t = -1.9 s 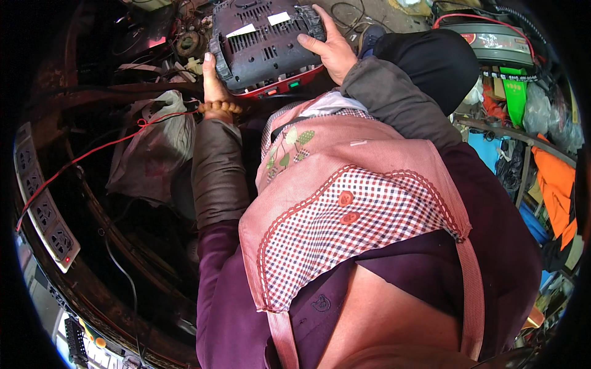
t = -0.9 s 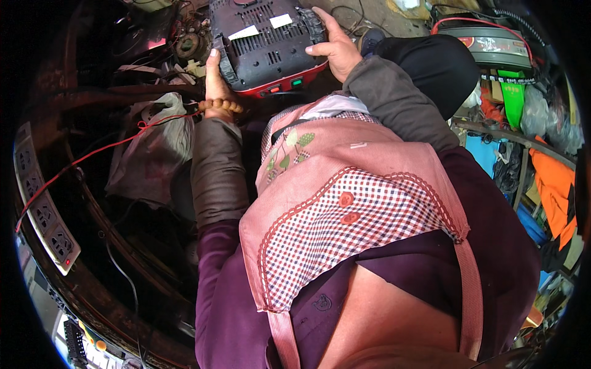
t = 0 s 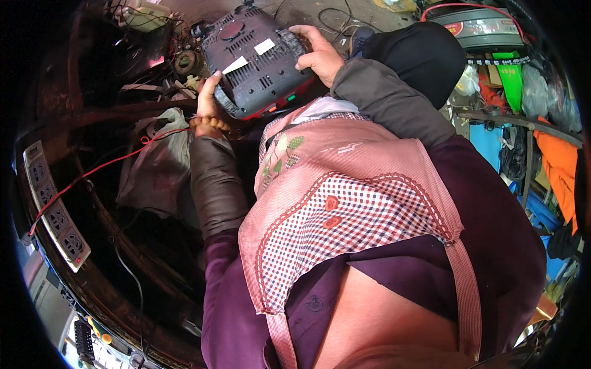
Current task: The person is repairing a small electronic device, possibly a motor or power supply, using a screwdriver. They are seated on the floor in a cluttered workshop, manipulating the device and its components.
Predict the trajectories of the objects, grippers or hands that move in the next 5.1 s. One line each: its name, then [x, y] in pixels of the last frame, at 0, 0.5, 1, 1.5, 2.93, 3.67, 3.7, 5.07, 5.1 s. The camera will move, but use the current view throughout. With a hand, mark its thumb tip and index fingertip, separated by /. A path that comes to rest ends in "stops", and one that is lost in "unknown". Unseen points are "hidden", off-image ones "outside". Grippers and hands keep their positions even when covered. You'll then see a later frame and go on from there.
black and red vacuum cleaner body: [256, 63] [268, 67] [264, 64] [263, 63] [266, 48] [262, 49] [263, 49] [267, 40] [267, 40]
left hand: [214, 73]/[223, 70] [240, 82]/[242, 81] [234, 70]/[232, 75] [240, 69]/[224, 70] [237, 50]/[232, 56] [244, 59]/[225, 57] [245, 58]/[225, 56] [238, 43]/[236, 63] [237, 42]/[237, 61]
right hand: [297, 64]/[286, 32] [282, 48]/[287, 38] [280, 44]/[284, 31] [287, 38]/[297, 25] [283, 28]/[299, 11] [284, 32]/[295, 11] [285, 32]/[296, 11] [267, 16]/[280, 3] [270, 18]/[282, 3]

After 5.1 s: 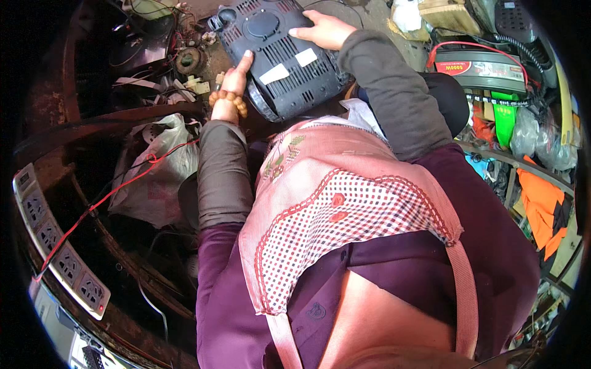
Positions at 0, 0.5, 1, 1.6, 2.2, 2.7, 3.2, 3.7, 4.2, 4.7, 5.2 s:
black and red vacuum cleaner body: [279, 54] [287, 41] [267, 42] [272, 44] [276, 45] [275, 36] [280, 30] [285, 29] [283, 36] [279, 39] [280, 34]
green and yellow screwdriver: hidden [121, 358] [121, 358] [108, 359] [327, 78] [295, 81] [282, 91] hidden hidden hidden hidden
left hand: [248, 51]/[241, 69] [269, 54]/[246, 56] [263, 46]/[258, 62] [264, 72]/[259, 90] [261, 45]/[249, 70] [261, 36]/[250, 62] [259, 40]/[250, 61] [262, 44]/[256, 52] [257, 49]/[260, 50] [256, 50]/[252, 60] [256, 49]/[251, 59]
right hand: [289, 33]/[301, 15] [311, 33]/[320, 12] [231, 39]/[220, 20] [130, 358]/[126, 358] [330, 68]/[332, 63] [290, 86]/[284, 64] [270, 97]/[250, 74] [282, 96]/[266, 67] [279, 108]/[259, 102] [277, 102]/[249, 79] [278, 103]/[252, 85]

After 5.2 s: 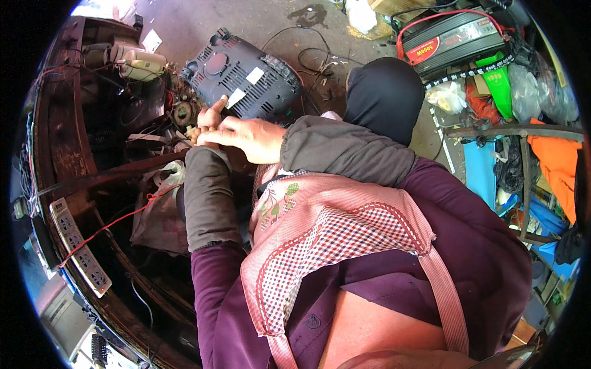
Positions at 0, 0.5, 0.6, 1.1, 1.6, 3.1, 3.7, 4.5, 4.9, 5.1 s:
green and yellow screwdriver: hidden hidden hidden hidden hidden [272, 85] [291, 86] [289, 84] [296, 86] [296, 88]
left hand: [224, 99]/[225, 107] [221, 99]/[225, 106] [226, 101]/[225, 107] [225, 95]/[227, 105] [226, 97]/[226, 106] [227, 94]/[226, 107] [226, 94]/[225, 105] [225, 96]/[224, 108] [231, 90]/[228, 101] [232, 88]/[229, 96]
right hand: [229, 144]/[198, 137] [236, 140]/[204, 124] [232, 145]/[197, 137] [243, 135]/[211, 120] [238, 147]/[201, 142] [263, 95]/[260, 57] [290, 92]/[276, 68] [289, 91]/[276, 69] [289, 91]/[284, 60] [296, 95]/[283, 68]

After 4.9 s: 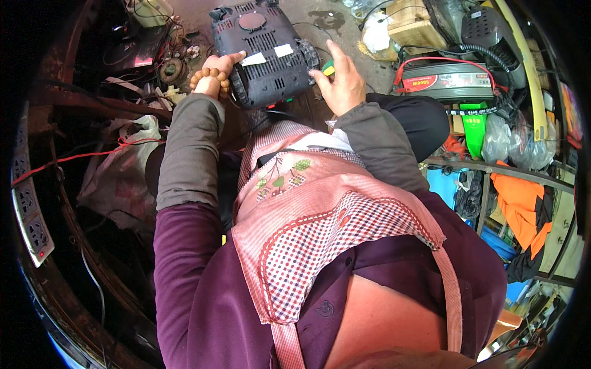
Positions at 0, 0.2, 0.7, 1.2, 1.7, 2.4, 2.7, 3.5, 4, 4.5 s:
black and red vacuum cleaner body: [263, 54] [264, 52] [262, 54] [258, 55] [237, 57] [245, 56] [251, 55] [249, 56] [251, 57] [254, 53]
green and yellow screwdriver: [326, 71] [326, 73] [325, 65] [318, 72] [303, 61] hidden hidden hidden hidden [314, 72]
left hand: [243, 56]/[231, 67] [245, 54]/[234, 62] [239, 57]/[230, 66] [231, 68]/[217, 78] [217, 59]/[208, 67] [226, 58]/[218, 68] [232, 59]/[221, 67] [233, 58]/[219, 67] [234, 60]/[220, 67] [236, 57]/[226, 68]
right hand: [314, 74]/[328, 44] [320, 79]/[324, 50] [319, 69]/[323, 41] [312, 73]/[318, 43] [296, 77]/[303, 45] [296, 85]/[299, 54] [298, 89]/[294, 57] [305, 86]/[301, 57] [306, 77]/[305, 49] [310, 80]/[311, 49]

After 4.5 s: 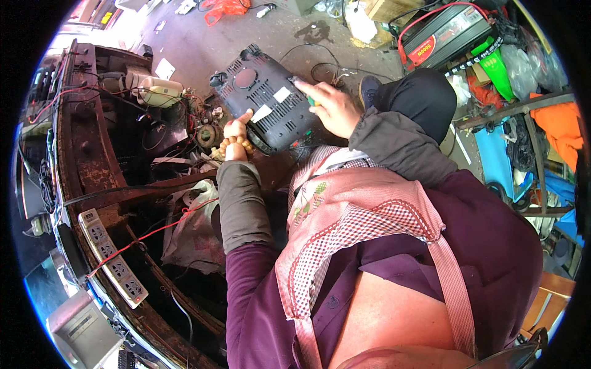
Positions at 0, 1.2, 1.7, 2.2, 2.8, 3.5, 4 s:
green and yellow screwdriver: [311, 101] [313, 105] [310, 109] [315, 101] [308, 109] [310, 115] [311, 110]
right hand: [313, 108]/[297, 83] [313, 111]/[298, 88] [308, 111]/[291, 89] [311, 111]/[298, 84] [306, 112]/[290, 91] [302, 120]/[287, 95] [310, 120]/[292, 96]

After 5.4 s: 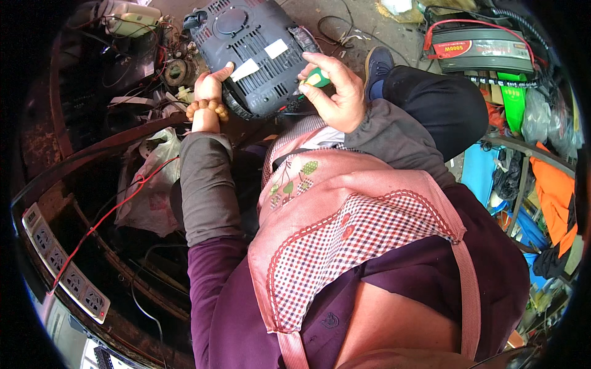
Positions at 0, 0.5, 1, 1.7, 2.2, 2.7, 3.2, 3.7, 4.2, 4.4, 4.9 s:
black and red vacuum cleaner body: [251, 54] [252, 57] [252, 50] [268, 51] [245, 44] [242, 50] [248, 50] [247, 48] [242, 44] [237, 40] [233, 43]
green and yellow screwdriver: [315, 78] [321, 68] [336, 63] [324, 71] [320, 70] [333, 55] [340, 52] [311, 58] [302, 56] [299, 50] [294, 40]
left hand: [231, 63]/[224, 70] [231, 64]/[216, 71] [226, 62]/[216, 43] [249, 55]/[266, 30] [257, 54]/[228, 26] [257, 66]/[239, 24] [264, 68]/[252, 21] [264, 66]/[253, 21] [262, 60]/[247, 24] [262, 62]/[243, 21] [255, 63]/[237, 24]
right hand: [305, 86]/[304, 55] [308, 77]/[313, 43] [319, 66]/[320, 51] [317, 73]/[319, 55] [304, 73]/[317, 60] [317, 59]/[329, 46] [323, 55]/[339, 39] [312, 61]/[295, 48] [305, 56]/[280, 43] [303, 53]/[275, 34] [292, 50]/[271, 16]

